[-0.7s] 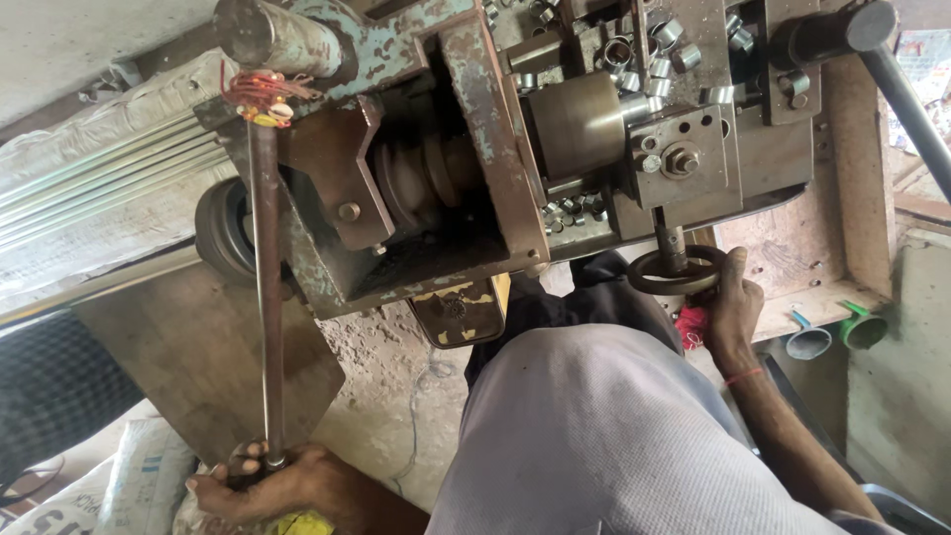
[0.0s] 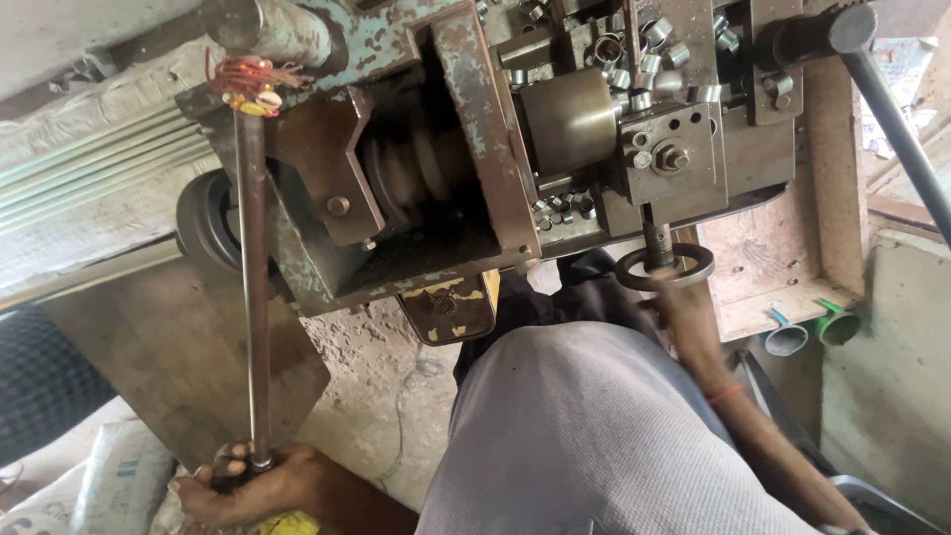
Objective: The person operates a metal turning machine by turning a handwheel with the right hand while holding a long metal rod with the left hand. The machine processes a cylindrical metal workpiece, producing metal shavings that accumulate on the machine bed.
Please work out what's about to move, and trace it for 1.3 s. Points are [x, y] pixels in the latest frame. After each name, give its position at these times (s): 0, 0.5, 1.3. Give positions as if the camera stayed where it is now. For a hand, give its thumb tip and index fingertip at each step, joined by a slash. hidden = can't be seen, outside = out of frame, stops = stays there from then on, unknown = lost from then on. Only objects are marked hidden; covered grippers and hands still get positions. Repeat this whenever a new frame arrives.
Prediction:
right hand: [661, 275]/[649, 284] [657, 309]/[643, 295] [634, 289]/[630, 284]

